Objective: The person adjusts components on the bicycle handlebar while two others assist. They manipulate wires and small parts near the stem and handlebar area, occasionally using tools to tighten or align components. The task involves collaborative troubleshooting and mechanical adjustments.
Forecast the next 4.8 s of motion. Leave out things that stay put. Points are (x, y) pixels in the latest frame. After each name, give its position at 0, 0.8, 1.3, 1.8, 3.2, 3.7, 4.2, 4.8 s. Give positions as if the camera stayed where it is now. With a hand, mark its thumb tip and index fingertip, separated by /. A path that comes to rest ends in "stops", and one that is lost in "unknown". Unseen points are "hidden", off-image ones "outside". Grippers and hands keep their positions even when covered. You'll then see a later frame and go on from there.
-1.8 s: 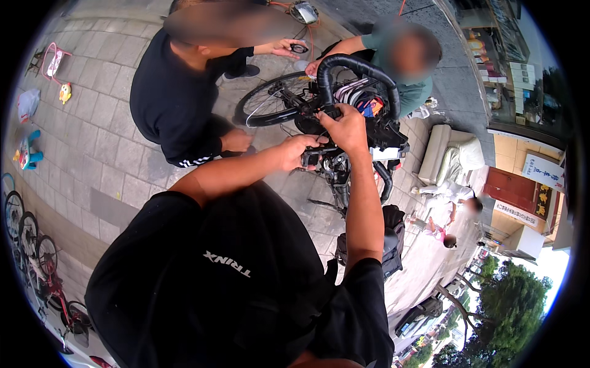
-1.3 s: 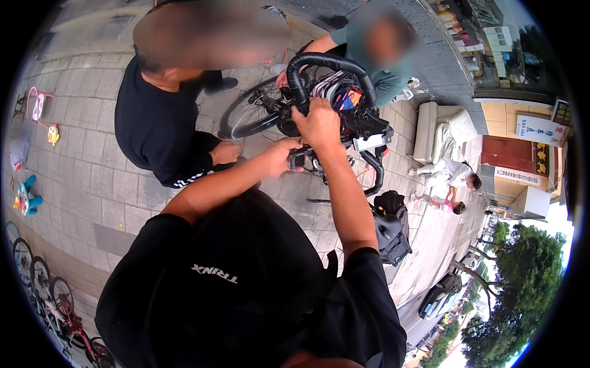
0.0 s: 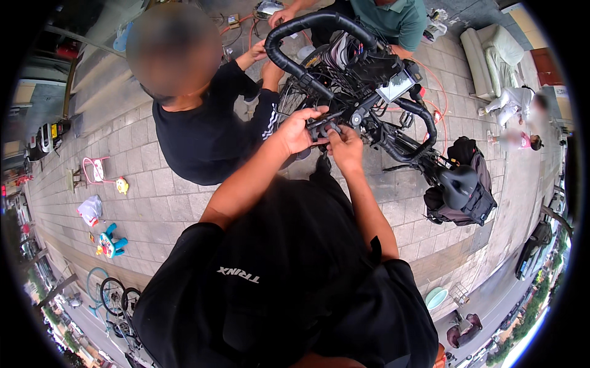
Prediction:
small black handlebar control with clamp: (324, 128) (336, 140) (326, 138) (321, 143) (338, 107) (334, 103) (336, 100) (342, 95)
left hand: (316, 111)/(325, 110) (311, 89)/(321, 96) (315, 90)/(325, 94) (315, 126)/(324, 118) (326, 96)/(341, 106) (334, 83)/(342, 94) (335, 80)/(336, 94) (311, 85)/(320, 86)
right hand: (330, 128)/(334, 126) (337, 143)/(341, 133) (327, 145)/(331, 131) (317, 150)/(323, 139) (334, 122)/(349, 89) (335, 101)/(356, 81) stops

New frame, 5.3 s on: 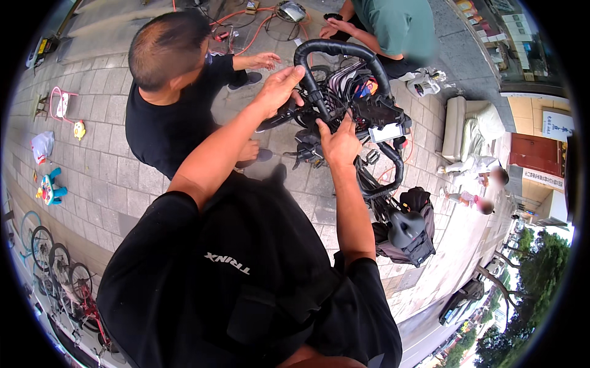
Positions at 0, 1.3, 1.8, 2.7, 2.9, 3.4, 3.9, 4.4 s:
small black handlebar control with clamp: (332, 123) (333, 120) (321, 110) hidden hidden hidden (327, 99) (328, 93)
left hand: (303, 67)/(307, 75) (307, 71)/(313, 80) (297, 68)/(302, 75) (278, 62)/(277, 60) (272, 52)/(279, 72) (284, 64)/(289, 81) (309, 72)/(318, 81) (310, 68)/(317, 76)
right hand: (319, 121)/(353, 110) (320, 117)/(349, 110) (315, 115)/(344, 104) (302, 104)/(330, 92) (299, 105)/(303, 101) (300, 105)/(324, 88) (321, 104)/(339, 87) (322, 105)/(335, 85)

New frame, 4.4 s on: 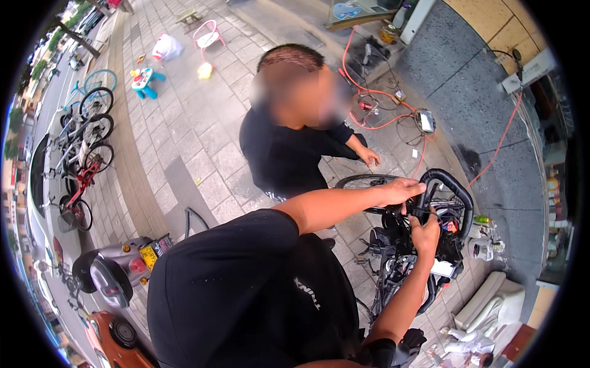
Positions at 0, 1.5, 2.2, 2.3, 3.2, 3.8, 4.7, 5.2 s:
small black handlebar control with clamp: (421, 213) (412, 237) (406, 232) (408, 229) (385, 253) (392, 241) (398, 232) (401, 234)
left hand: (425, 187)/(424, 195) (410, 230)/(414, 229) (404, 221)/(406, 226) (405, 219)/(408, 224) (401, 216)/(405, 218) (398, 231)/(392, 236) (399, 224)/(396, 227) (404, 230)/(402, 230)
right hand: (412, 219)/(429, 210) (408, 238)/(421, 237) (400, 233)/(417, 228) (403, 231)/(420, 228) (377, 263)/(389, 255) (389, 242)/(401, 245) (392, 235)/(398, 243) (397, 236)/(403, 243)

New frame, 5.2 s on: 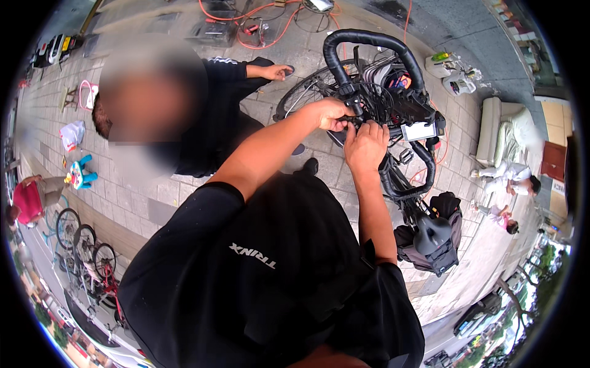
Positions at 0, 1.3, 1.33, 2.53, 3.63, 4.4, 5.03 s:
small black handlebar control with clamp: (355, 121) (351, 109) (351, 109) (347, 104) (352, 107) (356, 112) (347, 113)
left hand: (357, 113)/(355, 115) (340, 102)/(344, 103) (340, 101)/(344, 102) (329, 55)/(328, 58) (344, 77)/(346, 83) (345, 88)/(351, 90) (311, 106)/(335, 89)
right hand: (350, 126)/(362, 129) (347, 119)/(358, 123) (347, 119)/(358, 122) (343, 117)/(354, 116) (343, 111)/(362, 97) (349, 126)/(368, 108) (345, 128)/(361, 115)

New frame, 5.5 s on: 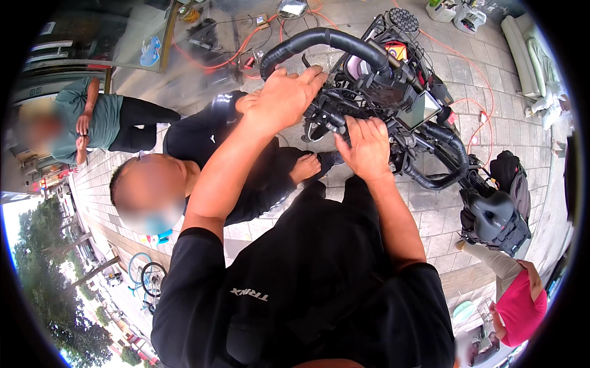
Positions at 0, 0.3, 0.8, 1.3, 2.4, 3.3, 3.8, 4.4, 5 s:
small black handlebar control with clamp: (330, 118) (323, 117) (322, 115) (325, 117) (336, 112) (353, 120) (356, 116) (350, 119) (335, 113)
left hand: (298, 99)/(322, 76) (293, 109)/(309, 84) (301, 127)/(299, 95) (304, 127)/(303, 96) (317, 127)/(319, 92) (337, 123)/(327, 93) (313, 112)/(308, 96) (299, 104)/(307, 93) (323, 97)/(325, 86)
right hand: (339, 136)/(349, 116) (335, 137)/(344, 118) (335, 136)/(343, 118) (337, 136)/(347, 114) (336, 134)/(351, 104) (354, 132)/(363, 105) (357, 133)/(370, 111) (363, 125)/(369, 105) (330, 124)/(342, 101)

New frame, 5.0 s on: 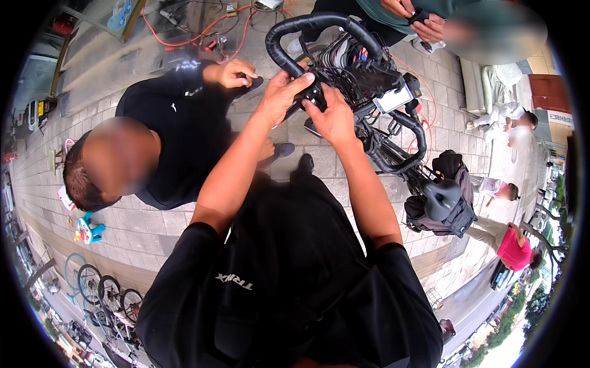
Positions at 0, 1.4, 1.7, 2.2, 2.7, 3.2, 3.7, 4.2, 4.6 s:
left hand: (310, 76)/(308, 69) (299, 77)/(307, 70) (297, 75)/(307, 71) (299, 74)/(309, 69) (305, 72)/(311, 73) (306, 72)/(313, 78) (306, 89)/(300, 68) (318, 105)/(312, 69) (307, 101)/(313, 67)
right hand: (309, 103)/(322, 84) (311, 111)/(332, 92) (298, 98)/(319, 64) (295, 94)/(317, 65) (298, 95)/(319, 64) (299, 97)/(317, 66) (327, 119)/(349, 92) (323, 109)/(337, 85) (316, 105)/(326, 81)

